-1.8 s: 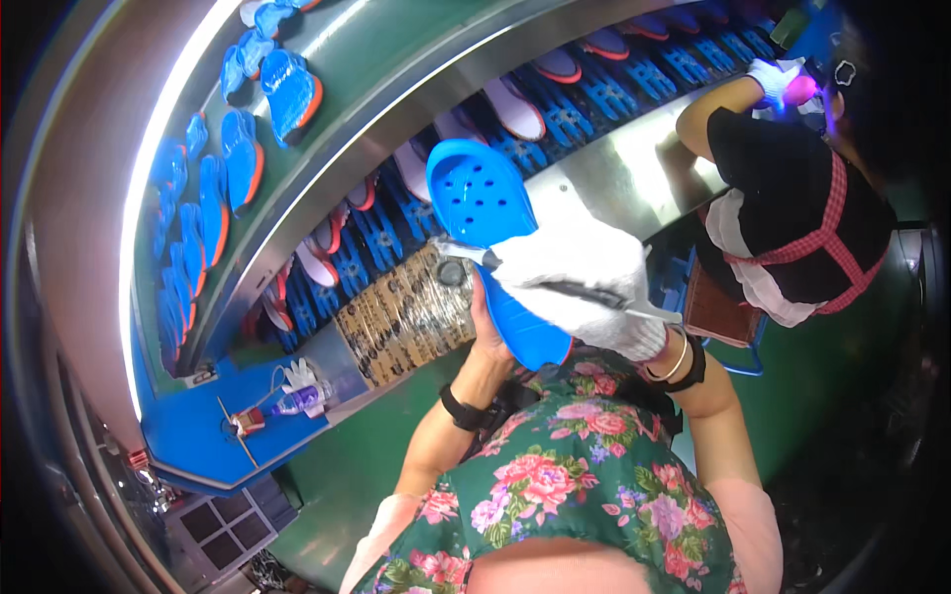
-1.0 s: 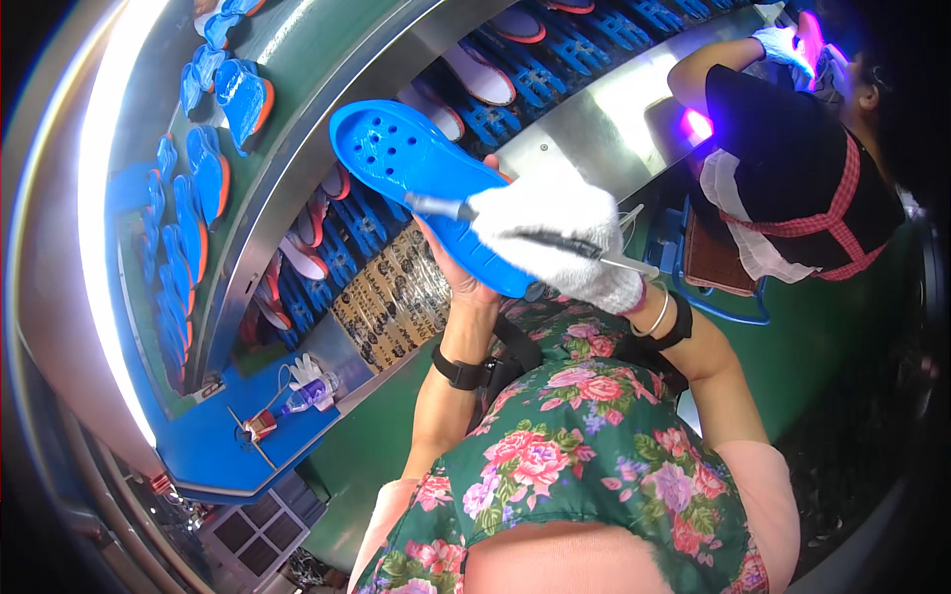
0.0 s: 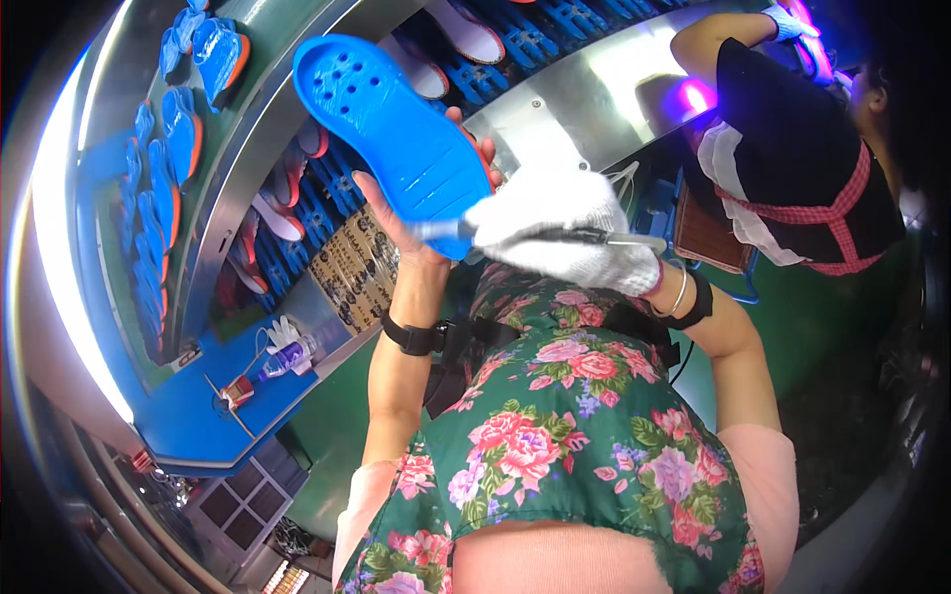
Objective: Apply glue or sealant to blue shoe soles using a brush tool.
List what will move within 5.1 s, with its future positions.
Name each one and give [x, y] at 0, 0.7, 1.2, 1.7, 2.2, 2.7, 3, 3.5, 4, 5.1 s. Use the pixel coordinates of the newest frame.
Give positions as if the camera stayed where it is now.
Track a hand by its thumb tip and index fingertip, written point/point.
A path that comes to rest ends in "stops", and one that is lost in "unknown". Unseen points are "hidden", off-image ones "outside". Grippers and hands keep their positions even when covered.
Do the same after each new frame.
glue brush with tube: [520, 233] [541, 291] [547, 279] [543, 268] [562, 247] [597, 163] [584, 259] [594, 237] [588, 245] [611, 224]
blue shoe sole with orange edge: [401, 146] [441, 143] [508, 155] [513, 140] [476, 138] [529, 203] [481, 194] [311, 15] [266, 13] [266, 13]
left hand: [340, 178]/[442, 111] [368, 178]/[497, 135] [430, 158]/[526, 151] [442, 146]/[526, 146] [404, 143]/[513, 116] [487, 204]/[549, 194] [411, 220]/[503, 173] [265, 55]/outside outside outside
right hand: [502, 254]/[486, 234] [526, 315]/[519, 307] [549, 301]/[534, 294] [543, 295]/[531, 289] [541, 261]/[538, 250] [599, 190]/[591, 178] [584, 273]/[579, 262] [588, 242]/[584, 234] [574, 248]/[569, 236] [603, 233]/[601, 219]

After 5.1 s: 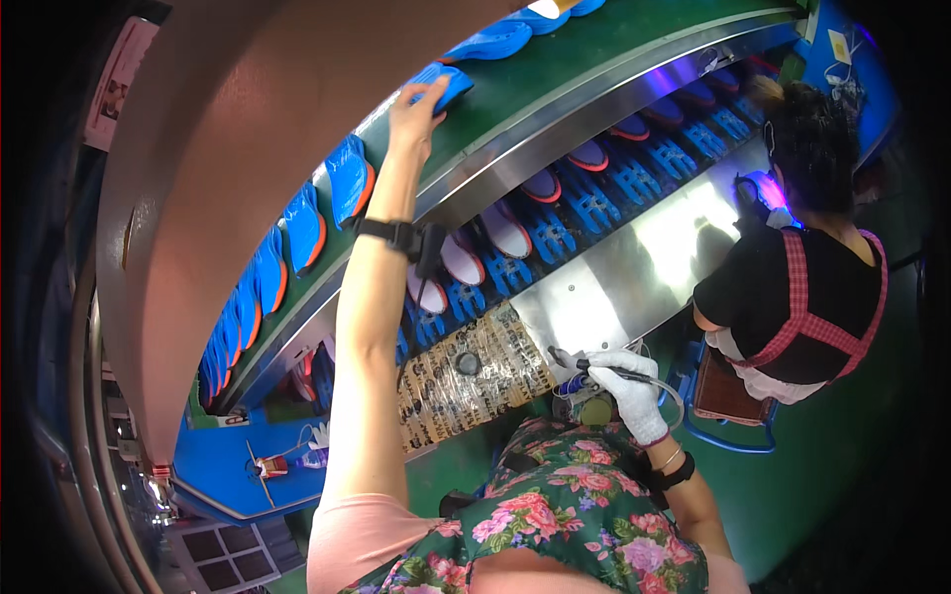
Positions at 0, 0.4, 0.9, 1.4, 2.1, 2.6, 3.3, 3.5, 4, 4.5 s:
glue brush with tube: [602, 365] [612, 357] [554, 357] [528, 320] [503, 377] [520, 361] [535, 390] [526, 431] [529, 416] [518, 445]
blue shoe sole with orange edge: [440, 86] [435, 216] [503, 329] [515, 348] [494, 342] [491, 345] [470, 324] [476, 321] [490, 326] [504, 352]
left hand: [445, 83]/[439, 91] [450, 274]/[408, 231] [496, 361]/[533, 307] [456, 342]/[515, 308] [438, 347]/[497, 316] [433, 338]/[495, 311] [419, 327]/[508, 313] [425, 315]/[512, 307] [430, 299]/[521, 301] [458, 311]/[519, 325]
right hand: [595, 373]/[593, 362] [608, 366]/[607, 353] [551, 371]/[548, 349] [529, 335]/[510, 315] [507, 391]/[490, 375] [520, 383]/[507, 367] [536, 409]/[523, 396] [527, 442]/[518, 437] [525, 433]/[513, 424] [517, 459]/[508, 456]

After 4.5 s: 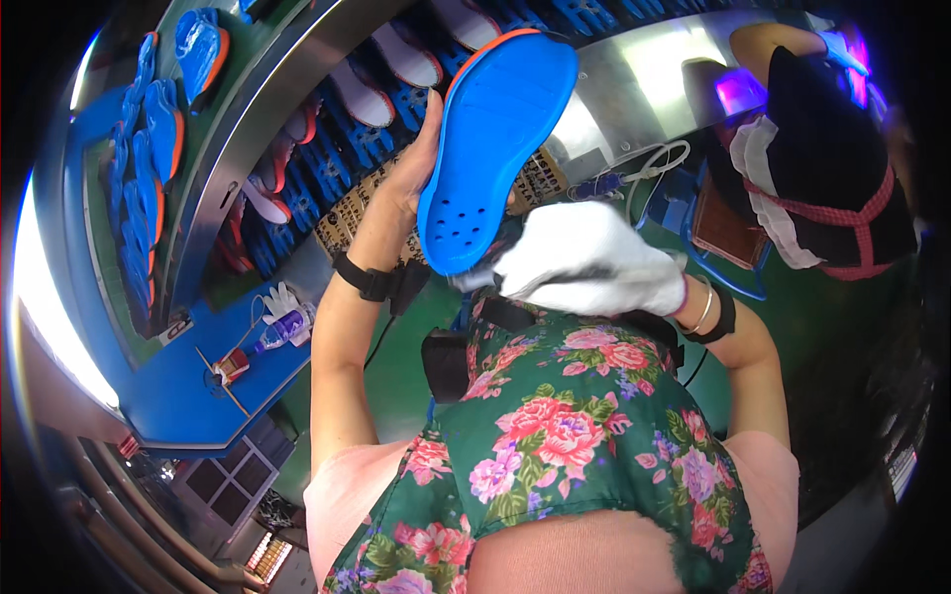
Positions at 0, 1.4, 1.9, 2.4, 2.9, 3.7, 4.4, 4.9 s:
glue brush with tube: [535, 275] [510, 144] [461, 198] [499, 203] [505, 238] [531, 323] [532, 306] [522, 321]
blue shoe sole with orange edge: [490, 146] [480, 163] [454, 145] [423, 134] [419, 115] [458, 129] [524, 164] [518, 150]
left hand: [421, 95]/[502, 115] [444, 197]/[494, 161] [413, 174]/[495, 132] [369, 161]/[457, 99] [367, 134]/[460, 83] [396, 162]/[515, 138] [451, 158]/[541, 177] [442, 132]/[533, 145]
right hand: [534, 297]/[523, 293] [511, 174]/[478, 136] [466, 218]/[441, 200] [489, 212]/[474, 193] [497, 255]/[474, 241] [519, 338]/[515, 334] [535, 332]/[519, 326] [524, 332]/[510, 328]

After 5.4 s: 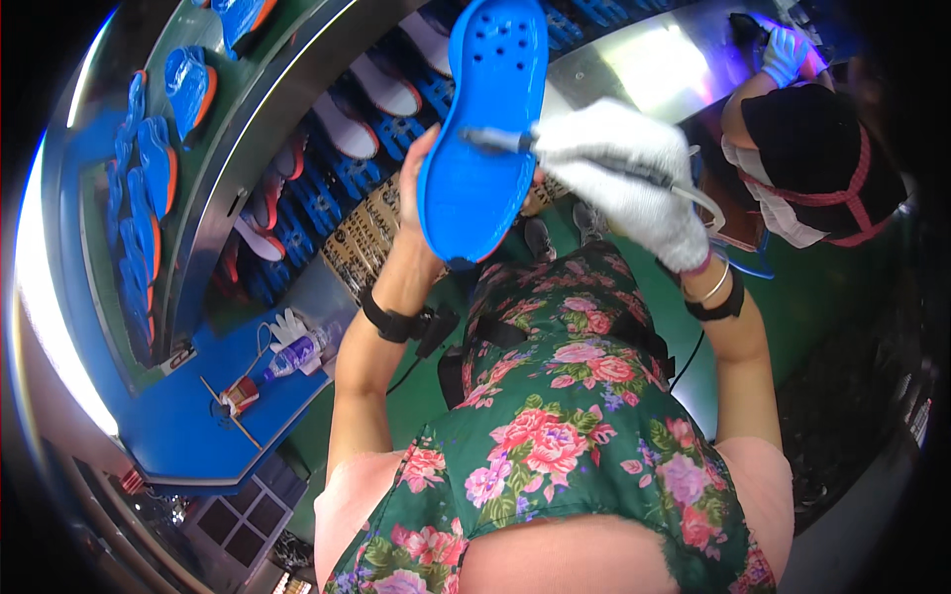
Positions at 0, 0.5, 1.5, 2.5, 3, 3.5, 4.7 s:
glue brush with tube: [568, 151] [549, 264] [629, 189] [607, 163] [609, 164] [614, 172] [711, 170]
blue shoe sole with orange edge: [483, 134] [455, 142] outside hidden hidden hidden hidden
left hand: [424, 124]/[511, 116] [404, 149]/[492, 130] outside [195, 38]/[197, 16] [200, 43]/[208, 10] outside outside
right hand: [559, 168]/[552, 153] [533, 281]/[527, 273] [622, 194]/[612, 177] [604, 168]/[597, 154] [602, 167]/[597, 152] [605, 177]/[597, 163] [691, 170]/[683, 148]

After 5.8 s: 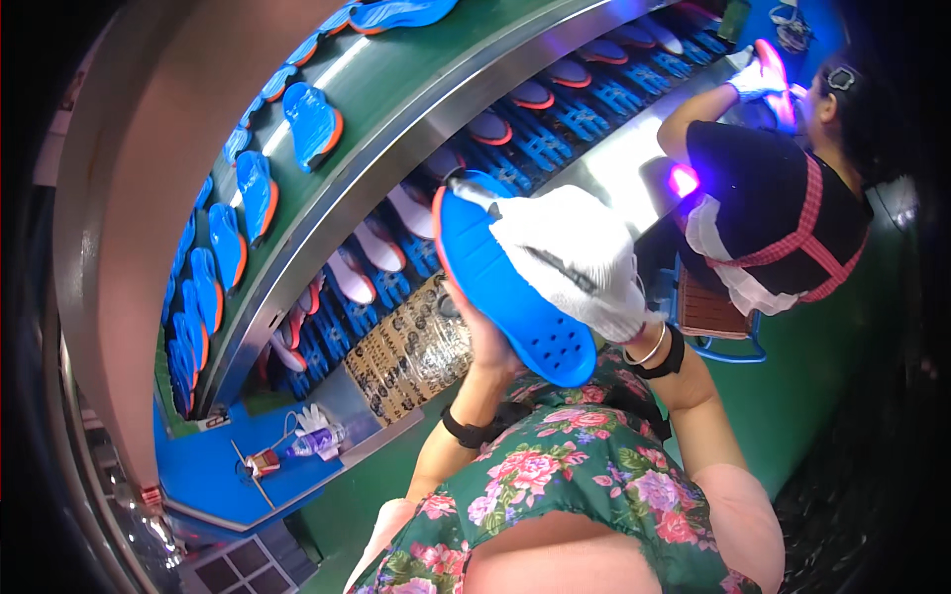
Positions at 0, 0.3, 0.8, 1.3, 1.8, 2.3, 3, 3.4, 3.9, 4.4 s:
glue brush with tube: [523, 232] [500, 275] [475, 278] [486, 345] [494, 321] [513, 368] [535, 380] [552, 310] [559, 300] [527, 282]
blue shoe sole with orange edge: [508, 282] [490, 296] [455, 289] [437, 287] [418, 279] [435, 277] [498, 281] [482, 275] [509, 299] [487, 291]
left hand: [440, 276]/[491, 238] [426, 298]/[482, 258] [394, 295]/[451, 253] [383, 302]/[451, 260] [373, 296]/[459, 269] [382, 285]/[461, 258] [428, 251]/[499, 250] [443, 257]/[501, 252] [460, 295]/[502, 269] [437, 314]/[503, 273]
right hand: [521, 258]/[508, 234] [495, 292]/[480, 271] [483, 298]/[461, 282] [485, 350]/[467, 343] [493, 341]/[483, 326] [516, 382]/[498, 372] [547, 397]/[528, 397] [553, 319]/[545, 306] [560, 309]/[552, 298] [528, 290]/[521, 274]

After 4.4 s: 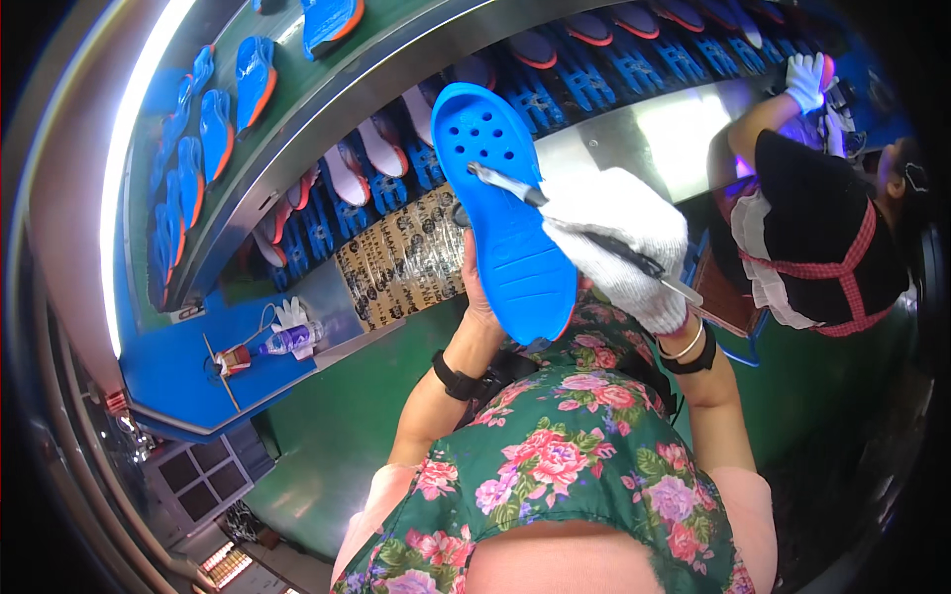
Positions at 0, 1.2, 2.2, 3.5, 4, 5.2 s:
glue brush with tube: [565, 220] [536, 246] [553, 287] [580, 292] [577, 296] [634, 207]
blue shoe sole with orange edge: [505, 215] [474, 172] [479, 152] [536, 165] [530, 145] outside
left hand: [443, 229]/[526, 199] [432, 191]/[515, 147] [419, 162]/[533, 139] [458, 147]/[563, 161] [474, 147]/[555, 151] [336, 3]/outside
right hand: [563, 229]/[562, 209] [532, 256]/[522, 242] [548, 303]/[535, 294] [574, 307]/[572, 300] [568, 313]/[564, 299] [625, 212]/[622, 199]

